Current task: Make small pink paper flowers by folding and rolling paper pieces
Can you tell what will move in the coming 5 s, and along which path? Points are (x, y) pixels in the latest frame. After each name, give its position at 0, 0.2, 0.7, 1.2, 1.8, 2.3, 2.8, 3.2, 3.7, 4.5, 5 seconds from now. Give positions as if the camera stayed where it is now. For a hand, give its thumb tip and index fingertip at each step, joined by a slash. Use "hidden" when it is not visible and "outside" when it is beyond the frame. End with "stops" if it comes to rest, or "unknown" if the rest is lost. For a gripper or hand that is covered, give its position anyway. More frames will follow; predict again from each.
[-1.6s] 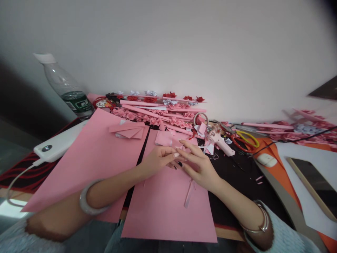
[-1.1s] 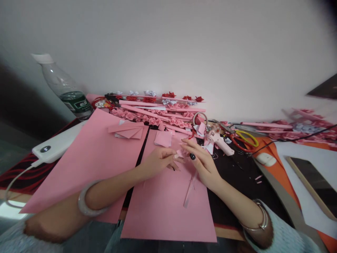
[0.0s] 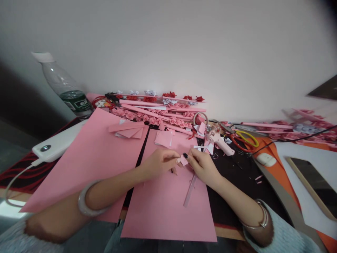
small folded pink paper piece: (183, 161) (181, 163) (180, 162) (180, 160) (178, 159) (181, 161) (183, 161) (183, 160) (180, 168) (181, 157) (180, 159)
left hand: (182, 160)/(183, 165) (184, 167)/(184, 167) (184, 164)/(182, 163) (183, 161)/(180, 163) (182, 159)/(178, 161) (184, 162)/(178, 166) (184, 163)/(181, 167) (184, 163)/(184, 166) (184, 171)/(181, 175) (182, 159)/(180, 162) (182, 159)/(181, 162)
right hand: (186, 155)/(193, 164) (184, 158)/(192, 166) (185, 159)/(188, 168) (187, 157)/(189, 162) (187, 156)/(182, 157) (187, 158)/(180, 162) (191, 156)/(180, 162) (193, 154)/(183, 160) (182, 165)/(186, 174) (191, 153)/(188, 157) (185, 157)/(185, 158)

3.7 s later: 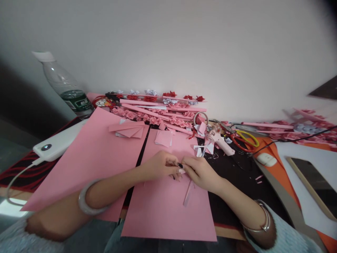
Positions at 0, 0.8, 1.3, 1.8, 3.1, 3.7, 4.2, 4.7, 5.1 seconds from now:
small folded pink paper piece: (181, 168) (181, 157) (180, 159) (181, 156) (179, 158) (180, 160) stops
left hand: (184, 171)/(181, 174) (183, 159)/(180, 162) (183, 159)/(181, 162) (180, 153)/(180, 160) (178, 159)/(179, 163) (177, 164)/(177, 166) (180, 162)/(176, 163) (181, 161)/(176, 154) (184, 167)/(179, 155)
right hand: (183, 165)/(187, 174) (191, 153)/(189, 157) (185, 157)/(185, 157) (186, 154)/(188, 155) (185, 158)/(185, 161) (184, 162)/(188, 170) (186, 159)/(188, 169) stops

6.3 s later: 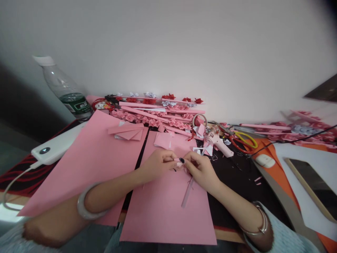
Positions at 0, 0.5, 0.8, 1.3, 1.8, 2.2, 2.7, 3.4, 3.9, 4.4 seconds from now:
small folded pink paper piece: (179, 162) (177, 155) (176, 158) (176, 158) (177, 157) (179, 167) (181, 162) (179, 165) (180, 164) (179, 167)
left hand: (181, 164)/(179, 166) (179, 157)/(176, 159) (180, 159)/(178, 162) (178, 155)/(179, 160) (181, 159)/(180, 161) (184, 168)/(182, 173) (183, 165)/(181, 171) (182, 167)/(180, 173) (183, 165)/(181, 171) (183, 168)/(181, 174)
right hand: (185, 160)/(185, 166) (187, 159)/(178, 148) (186, 159)/(179, 156) (187, 164)/(177, 156) (189, 160)/(179, 158) (182, 164)/(183, 170) (189, 157)/(181, 157) (183, 163)/(177, 164) (191, 159)/(177, 162) (180, 164)/(185, 171)

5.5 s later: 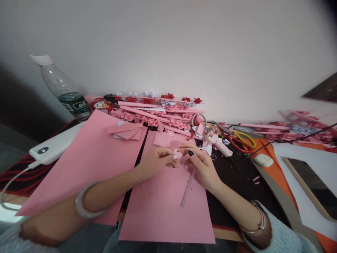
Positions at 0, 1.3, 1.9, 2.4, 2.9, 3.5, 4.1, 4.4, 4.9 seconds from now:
small folded pink paper piece: (177, 155) (177, 155) (180, 165) (180, 171) (178, 163) (180, 165) (179, 158) stops
left hand: (178, 156)/(178, 160) (178, 157)/(178, 161) (183, 166)/(181, 172) (182, 172)/(179, 177) (179, 165)/(177, 172) (180, 170)/(178, 170) (178, 157)/(182, 160) (176, 155)/(179, 159) (178, 157)/(180, 163)
right hand: (190, 152)/(180, 153) (191, 157)/(177, 157) (181, 160)/(185, 169) (181, 165)/(185, 174) (184, 161)/(188, 169) (184, 161)/(187, 168) (185, 160)/(186, 166) (187, 157)/(182, 152) (187, 158)/(178, 155)

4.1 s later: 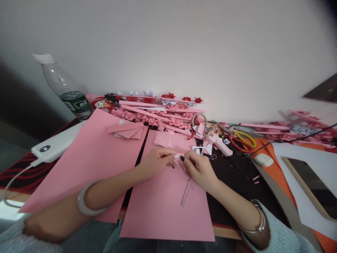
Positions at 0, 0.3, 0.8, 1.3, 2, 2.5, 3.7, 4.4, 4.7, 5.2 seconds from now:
small folded pink paper piece: (179, 157) (178, 155) (178, 157) (175, 154) (178, 158) (181, 164) (179, 164) (181, 165) (180, 160) (177, 154)
left hand: (179, 156)/(183, 159) (177, 154)/(180, 158) (178, 156)/(181, 162) (177, 153)/(177, 159) (180, 159)/(181, 164) (183, 166)/(181, 171) (182, 166)/(180, 171) (184, 167)/(181, 172) (183, 161)/(180, 168) (179, 154)/(177, 161)
right hand: (185, 159)/(186, 165) (187, 156)/(182, 151) (187, 157)/(178, 154) (183, 165)/(174, 152) (186, 159)/(179, 156) (185, 160)/(186, 168) (192, 160)/(179, 165) (184, 161)/(185, 169) (190, 153)/(181, 156) (189, 158)/(177, 151)

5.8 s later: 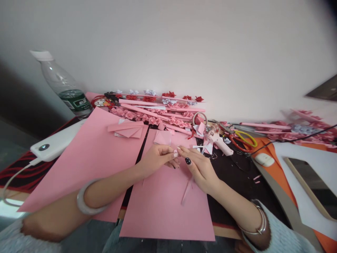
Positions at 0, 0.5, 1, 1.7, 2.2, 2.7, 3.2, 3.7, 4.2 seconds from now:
small folded pink paper piece: (176, 153) (181, 164) (179, 158) (179, 155) (178, 157) (178, 156) (178, 158) (177, 158) (177, 161)
left hand: (178, 154)/(178, 159) (181, 165)/(179, 170) (180, 159)/(180, 159) (177, 156)/(179, 157) (178, 158)/(178, 159) (176, 155)/(179, 157) (177, 160)/(177, 162) (176, 157)/(176, 160) (174, 159)/(176, 157)
right hand: (187, 161)/(176, 152) (185, 160)/(186, 169) (188, 155)/(188, 161) (188, 154)/(186, 157) (185, 157)/(182, 158) (186, 158)/(182, 157) (184, 160)/(181, 160) (184, 159)/(179, 160) (184, 162)/(181, 163)

